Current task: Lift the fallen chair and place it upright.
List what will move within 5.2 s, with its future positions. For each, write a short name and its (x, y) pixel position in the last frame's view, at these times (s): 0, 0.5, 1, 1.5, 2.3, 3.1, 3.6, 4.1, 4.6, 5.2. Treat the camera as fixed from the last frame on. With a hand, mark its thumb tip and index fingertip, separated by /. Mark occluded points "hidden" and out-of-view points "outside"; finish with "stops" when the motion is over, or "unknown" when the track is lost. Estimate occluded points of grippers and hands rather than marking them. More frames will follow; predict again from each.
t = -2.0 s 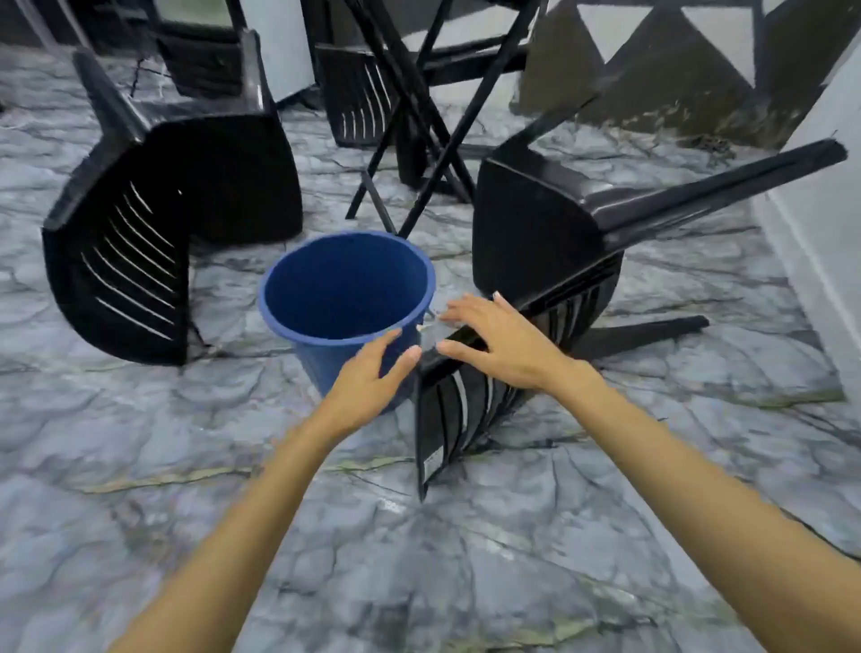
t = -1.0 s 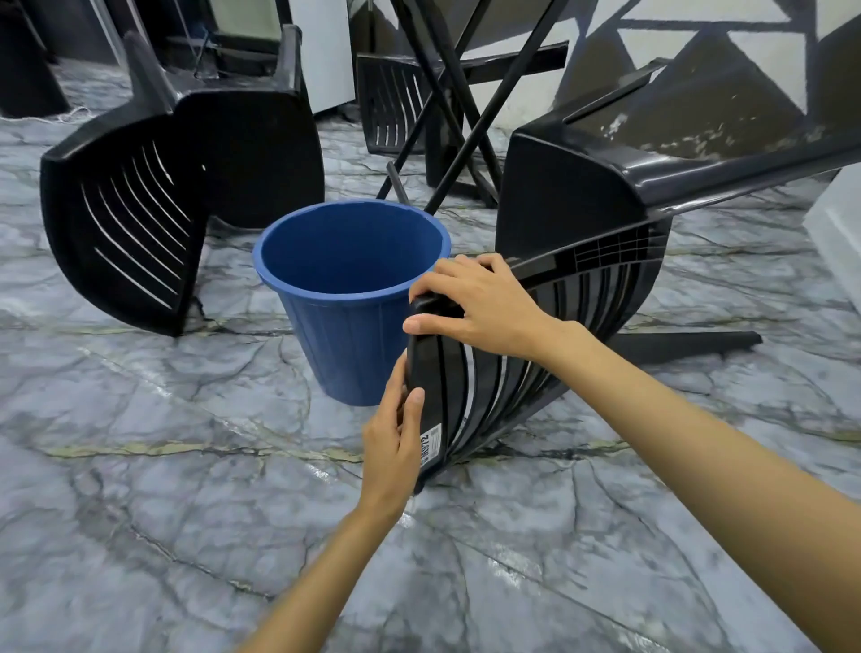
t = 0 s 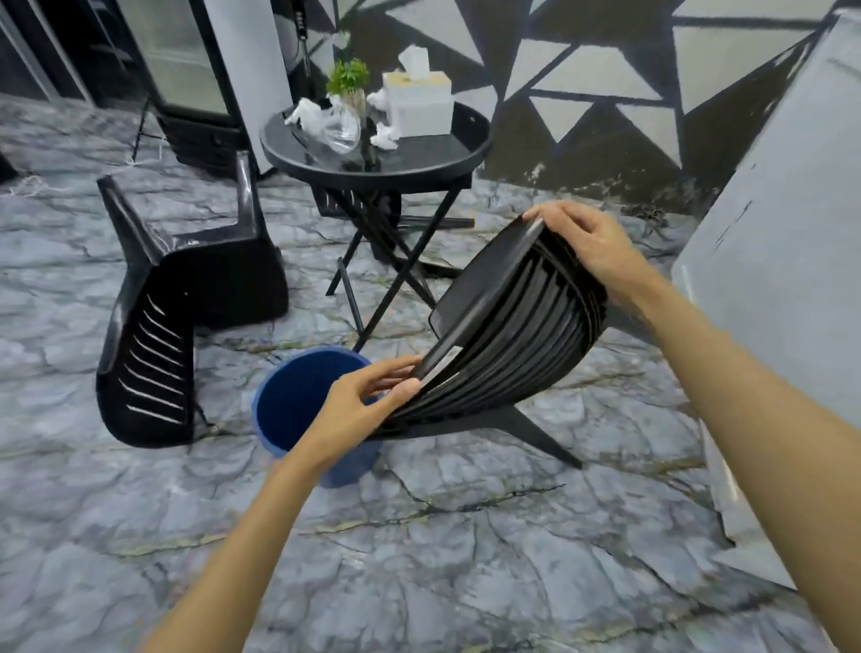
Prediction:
black plastic chair: (511, 337) (548, 312) (611, 280) (649, 277) (593, 300) (521, 325) (509, 326) (506, 340) stops
left hand: (421, 381)/(427, 358) (495, 324)/(499, 317) (600, 268)/(574, 258) (694, 210)/(632, 219) (705, 184)/(628, 202) (703, 185)/(612, 206) (676, 198)/(615, 203) (568, 223)/(489, 222) (182, 355)/(140, 316) outside
right hand: (539, 206)/(520, 222) (589, 181)/(594, 179) (767, 100)/(775, 96) outside (823, 107)/(839, 107) (718, 135)/(723, 148) (730, 132)/(722, 134) (599, 156)/(567, 147) (253, 331)/(256, 310) (33, 239)/(57, 218)

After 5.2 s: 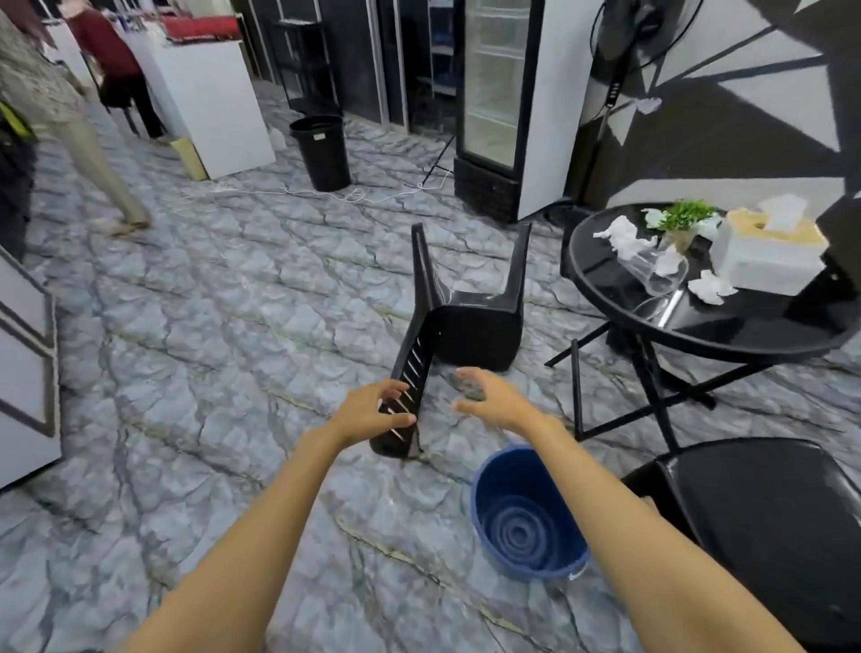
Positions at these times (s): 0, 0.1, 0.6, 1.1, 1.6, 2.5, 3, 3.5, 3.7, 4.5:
black plastic chair: (441, 330) (441, 330) (441, 330) (441, 330) (441, 330) (436, 335) (428, 284) (436, 249) (438, 230) (425, 177)
left hand: (416, 415)/(409, 387) (401, 385)/(397, 361) (363, 333)/(378, 315) (363, 356)/(387, 341) (373, 406)/(395, 398) (378, 410)/(389, 402) (394, 264)/(393, 262) (413, 182)/(407, 189) (418, 150)/(411, 157) (412, 97)/(408, 95)
right hand: (450, 405)/(457, 373) (435, 378)/(444, 349) (387, 351)/(413, 336) (382, 373)/(408, 366) (377, 415)/(395, 415) (367, 423)/(380, 418) (366, 291)/(387, 297) (409, 269)/(412, 276) (421, 257)/(422, 257) (404, 158)/(415, 178)

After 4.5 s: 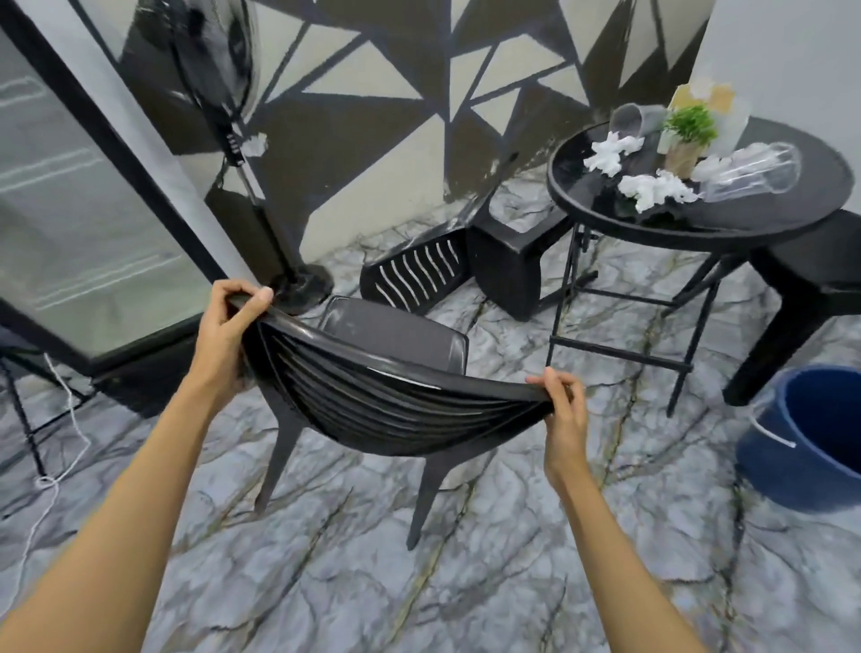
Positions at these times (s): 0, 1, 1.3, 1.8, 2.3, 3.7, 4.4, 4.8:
black plastic chair: (383, 390) (548, 415) (626, 417) (626, 417) (622, 413) (648, 435) stops
left hand: (271, 288)/(261, 293) (450, 337)/(442, 344) (576, 311)/(571, 313) (568, 306)/(566, 307) (575, 296)/(571, 304) (316, 242)/(316, 220) (307, 202)/(320, 191) (324, 212)/(336, 204)
right hand: (549, 369)/(545, 381) (770, 316)/(799, 344) outside outside outside (333, 239)/(355, 223) (334, 222)/(358, 218) (345, 225)/(366, 226)

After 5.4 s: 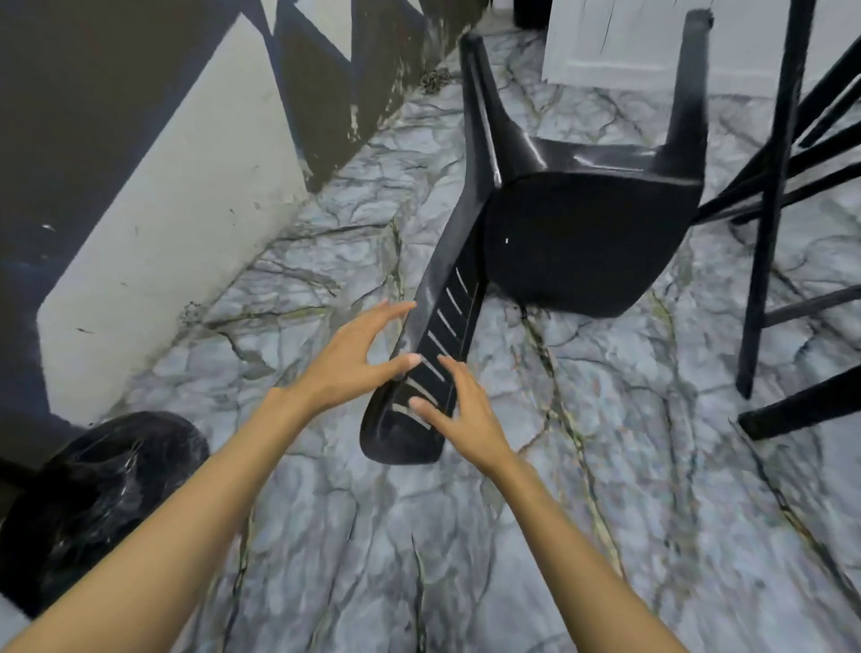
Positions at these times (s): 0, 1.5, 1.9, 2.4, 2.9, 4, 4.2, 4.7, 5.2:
black plastic chair: (504, 242) (531, 252) (550, 189) (557, 52) (498, 50) outside outside (438, 20) (459, 43)
left hand: (424, 351)/(422, 300) (495, 347)/(475, 373) outside/(588, 74) unknown
right hand: (407, 396)/(436, 350) (407, 425)/(448, 384) (476, 183)/(509, 172) unknown

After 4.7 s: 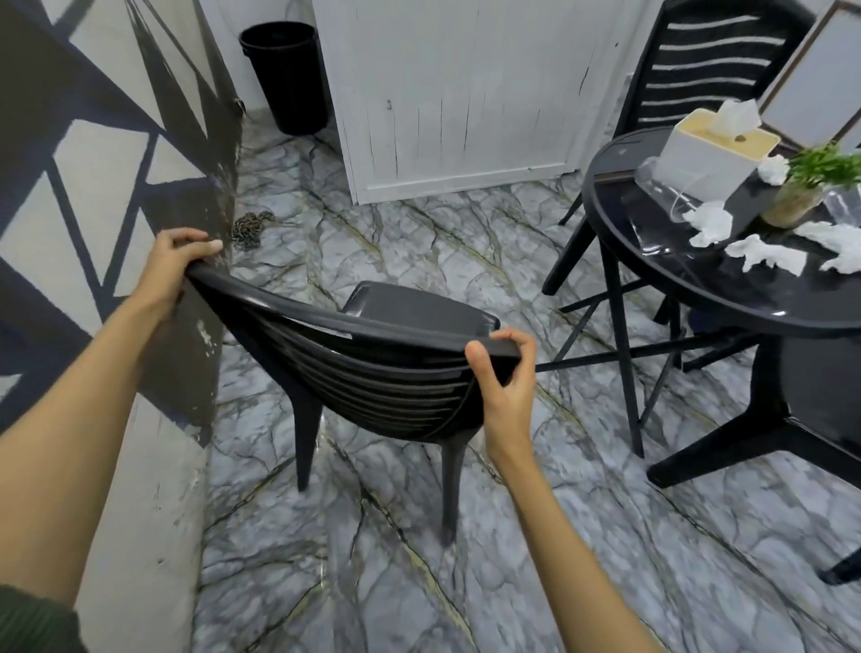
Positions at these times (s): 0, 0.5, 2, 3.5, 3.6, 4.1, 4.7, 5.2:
black plastic chair: (390, 370) (433, 400) (579, 449) (836, 481) stops
left hand: (217, 243)/(204, 237) (264, 304)/(241, 311) (491, 333)/(487, 339) (787, 363)/(755, 331) outside outside outside outside
right hand: (463, 347)/(484, 336) (560, 393)/(559, 396) outside outside outside outside outside outside

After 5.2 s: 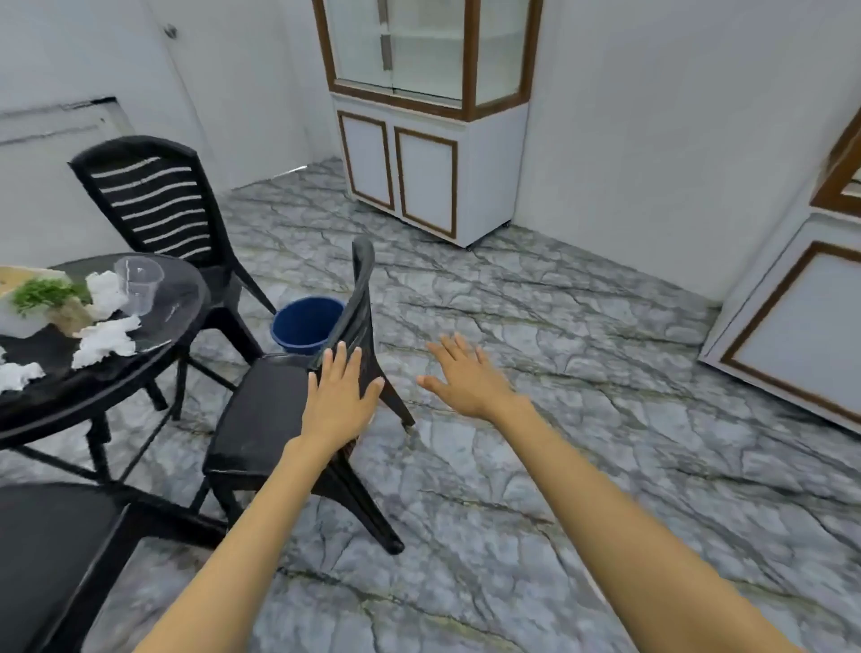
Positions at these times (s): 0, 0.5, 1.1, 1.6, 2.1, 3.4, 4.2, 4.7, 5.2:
black plastic chair: (316, 404) (316, 404) (316, 404) (316, 404) (318, 401) (300, 374) (287, 375) stops
left hand: (379, 375)/(355, 343) (388, 322)/(348, 305) (354, 288)/(315, 295) (345, 310)/(321, 329) (325, 322)/(305, 349) (292, 287)/(285, 301) (330, 225)/(304, 229) (395, 167)/(371, 166) (384, 141)/(363, 142)
right hand: (419, 374)/(430, 338) (427, 306)/(417, 282) (380, 243)/(362, 233) (370, 247)/(353, 252) (346, 243)/(346, 242) (329, 222)/(336, 215) (355, 198)/(348, 200) (399, 170)/(394, 167) (390, 142)/(383, 138)

